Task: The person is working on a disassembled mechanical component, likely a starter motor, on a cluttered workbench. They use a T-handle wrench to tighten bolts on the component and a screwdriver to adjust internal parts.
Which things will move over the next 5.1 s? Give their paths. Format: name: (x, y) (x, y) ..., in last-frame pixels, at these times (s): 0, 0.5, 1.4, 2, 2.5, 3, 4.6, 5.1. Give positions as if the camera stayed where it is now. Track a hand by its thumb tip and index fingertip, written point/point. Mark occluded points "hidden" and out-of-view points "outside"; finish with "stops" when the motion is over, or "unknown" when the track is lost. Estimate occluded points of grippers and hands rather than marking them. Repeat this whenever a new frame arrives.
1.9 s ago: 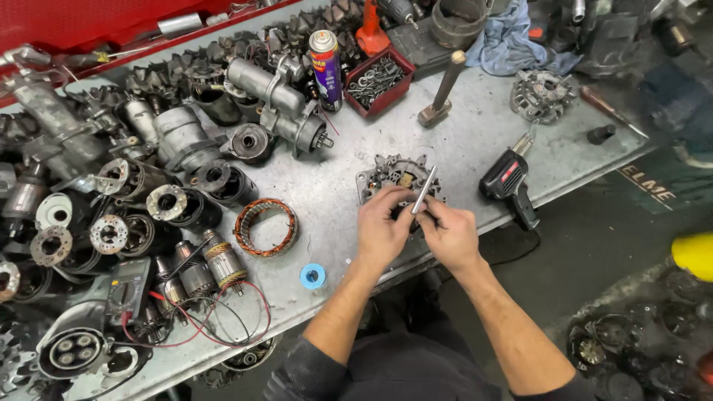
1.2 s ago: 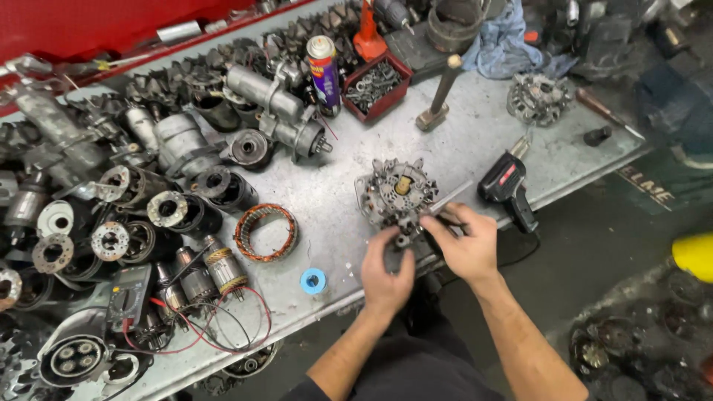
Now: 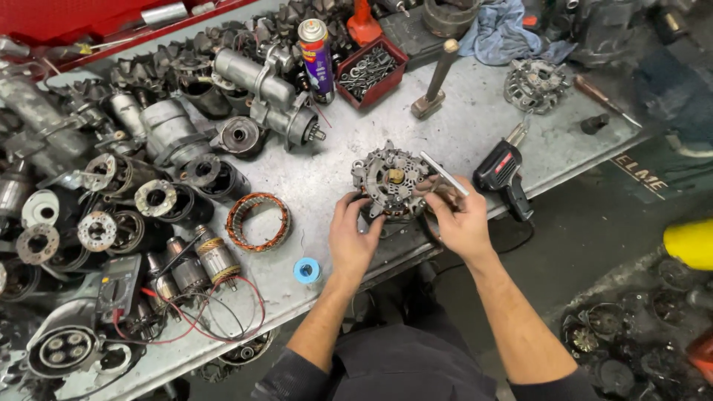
grey metal alternator assembly: (391, 187) (394, 187) (406, 182) (398, 182) (401, 183) (403, 182) (384, 193) (384, 193)
silver T-handle wrench: (438, 180) (432, 184) (444, 167) (444, 186) (442, 186) (436, 189) hidden (322, 197)
left hand: (381, 218)/(367, 199) (383, 220)/(369, 202) (413, 216)/(378, 159) (400, 219)/(379, 156) (399, 219)/(378, 161) (415, 224)/(379, 162) unknown
right hand: (430, 196)/(432, 181) (421, 200)/(441, 163) (443, 168)/(458, 178) (445, 188)/(421, 162) (428, 199)/(451, 180) (427, 193)/(453, 191) outside outside

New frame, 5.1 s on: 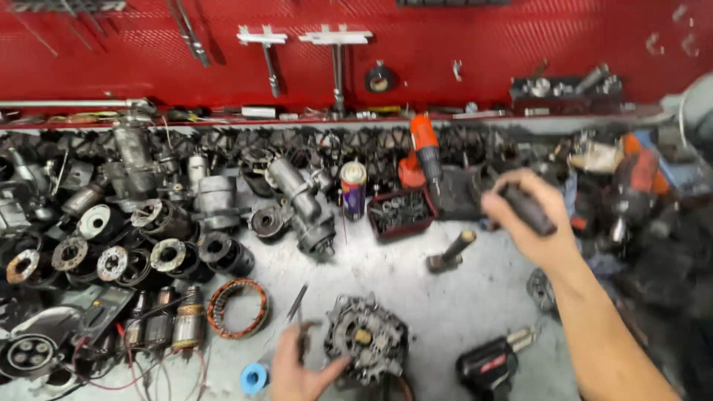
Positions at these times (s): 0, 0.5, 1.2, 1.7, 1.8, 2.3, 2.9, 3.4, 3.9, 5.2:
grey metal alternator assembly: (365, 340) (381, 337) (388, 331) (390, 329) (389, 329) (387, 329) (386, 331) stops
silver T-handle wrench: (300, 311) (379, 303) (376, 298) (372, 297) (372, 297) (373, 298) (371, 296) (367, 296) (366, 303) (370, 308)
black-handled screwdriver: (521, 208) outside outside (381, 395) (383, 396) (398, 398) outside (378, 397) outside outside
left hand: (345, 357)/(313, 321) (359, 381)/(367, 308) (367, 374)/(367, 309) (373, 375)/(366, 306) (373, 376)/(365, 305) (369, 378)/(366, 303) (362, 379)/(366, 300) (367, 378)/(361, 308) (364, 386)/(360, 308) (360, 389)/(358, 316)
right hand: (490, 206)/(495, 193) outside/(434, 397) outside/(386, 391) (374, 396)/(386, 373) (375, 399)/(386, 376) outside/(396, 382) outside/(389, 389) (373, 397)/(379, 383) outside outside

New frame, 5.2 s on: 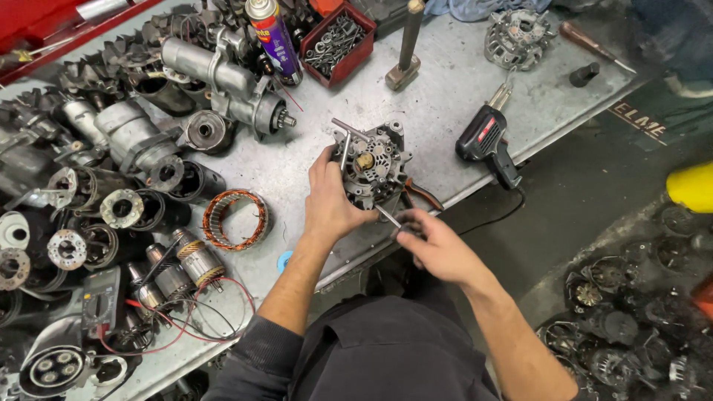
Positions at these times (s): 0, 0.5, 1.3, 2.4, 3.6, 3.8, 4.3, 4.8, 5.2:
grey metal alternator assembly: (371, 167) (372, 166) (373, 165) (366, 172) (353, 166) stops
silver T-handle wrench: (348, 143) (351, 142) (360, 148) (303, 170) (404, 146) (394, 150) (395, 161) (377, 155) (375, 164)
black-handled screwdriver: (401, 225) (401, 227) (389, 219) (424, 171) (428, 180) stops
left hand: (377, 214)/(340, 157) (379, 214)/(343, 161) (382, 212)/(345, 166) (322, 190)/(315, 187) (359, 210)/(339, 183) (370, 222)/(355, 199) (363, 206)/(342, 178) (381, 207)/(362, 162) (382, 207)/(369, 163)
right hand: (398, 237)/(394, 224) (396, 234)/(396, 219) (376, 227)/(388, 207) (426, 185)/(430, 166) (405, 138)/(393, 127) (395, 140)/(384, 126) (389, 163)/(382, 148) (374, 176)/(373, 147) (398, 185)/(362, 152)

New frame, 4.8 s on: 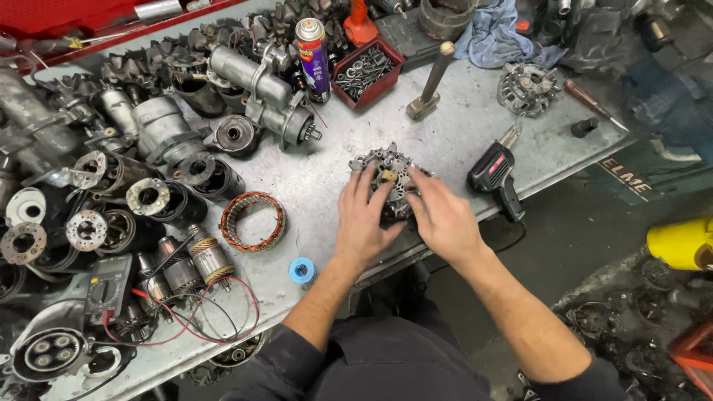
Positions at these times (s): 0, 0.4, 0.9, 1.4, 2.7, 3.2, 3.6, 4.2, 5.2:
grey metal alternator assembly: (385, 184) (385, 184) (385, 184) (394, 187) (387, 184) (389, 185) (380, 182) (404, 172) (394, 172)
silver T-handle wrench: (414, 176) (411, 185) (402, 202) (413, 203) (406, 194) (443, 172) (433, 183) (428, 158) (425, 166)
left hand: (403, 227)/(391, 182) (402, 227)/(397, 184) (393, 231)/(395, 187) (403, 233)/(377, 158) (398, 230)/(368, 166) (415, 222)/(377, 174) (431, 197)/(426, 178) (427, 210)/(420, 160) (410, 214)/(389, 147)
right hand: (408, 196)/(411, 168) (430, 207)/(399, 172) (410, 212)/(410, 185) (417, 212)/(423, 191) (414, 207)/(411, 192) (433, 162)/(435, 139) (450, 192)/(438, 172) (425, 174)/(430, 163) (410, 138)/(401, 143)

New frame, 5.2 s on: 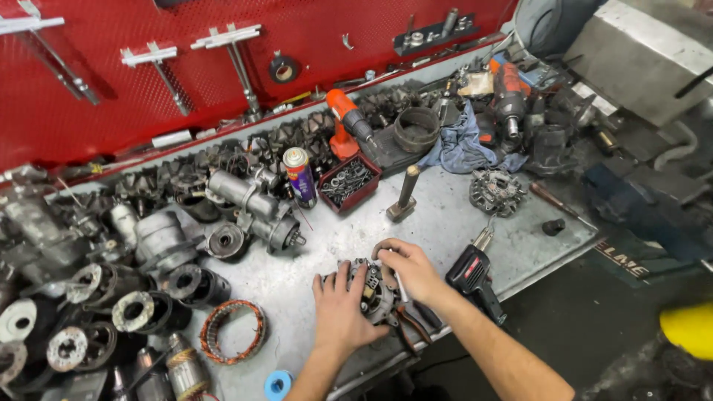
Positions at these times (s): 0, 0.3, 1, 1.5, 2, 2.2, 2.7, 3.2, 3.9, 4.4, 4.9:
grey metal alternator assembly: (364, 292) (361, 299) (365, 304) (369, 295) (378, 309) (379, 308) (379, 297) (375, 297) (379, 306) (384, 295) (379, 299)
silver T-handle wrench: (398, 281) (407, 286) (398, 286) (403, 270) (413, 292) (412, 287) (407, 289) (382, 300) (398, 298) (411, 270) (405, 302)
left hand: (386, 330)/(363, 262) (382, 336)/(354, 271) (379, 345)/(360, 269) (384, 328)/(357, 254) (391, 347)/(376, 268) (400, 344)/(370, 266) (383, 303)/(366, 259) (376, 307)/(366, 256) (384, 347)/(362, 262) (413, 331)/(350, 268) (386, 344)/(364, 261)
right hand: (382, 254)/(375, 257) (396, 252)/(388, 259) (403, 294)/(388, 268) (409, 266)/(413, 246) (408, 287)/(424, 276) (405, 275)/(424, 268) (384, 282)/(422, 264) (367, 321)/(398, 293) (382, 314)/(391, 291) (393, 262)/(399, 247) (412, 312)/(399, 284)

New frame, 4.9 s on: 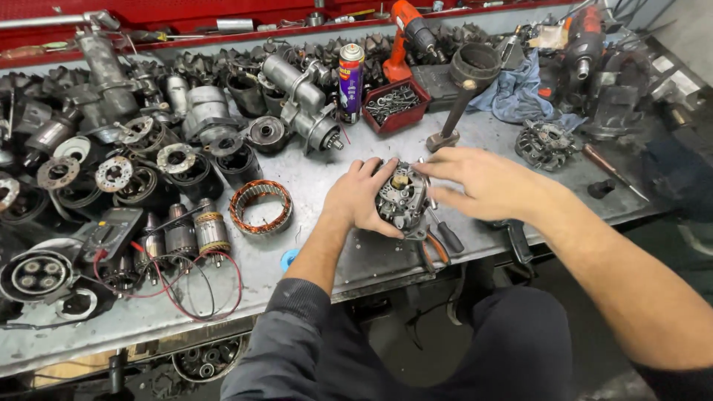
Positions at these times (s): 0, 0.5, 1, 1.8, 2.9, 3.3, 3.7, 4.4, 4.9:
silver T-handle wrench: (428, 185) (426, 186) (422, 185) (423, 178) (431, 153) (437, 183) (439, 178) (458, 161) (436, 181)
left hand: (397, 239)/(394, 158) (391, 188)/(391, 170) (397, 189)/(393, 173) (413, 234)/(383, 170) (427, 214)/(381, 171) (405, 234)/(385, 168) (413, 230)/(384, 169) (400, 250)/(376, 178) (413, 243)/(394, 165)
right hand: (433, 192)/(425, 169) (430, 204)/(421, 168) (428, 197)/(418, 163) (411, 176)/(445, 166) (430, 140)/(454, 155) (417, 157)/(407, 164) (428, 144)/(426, 156) (467, 117)/(447, 129) (424, 152)/(415, 156)

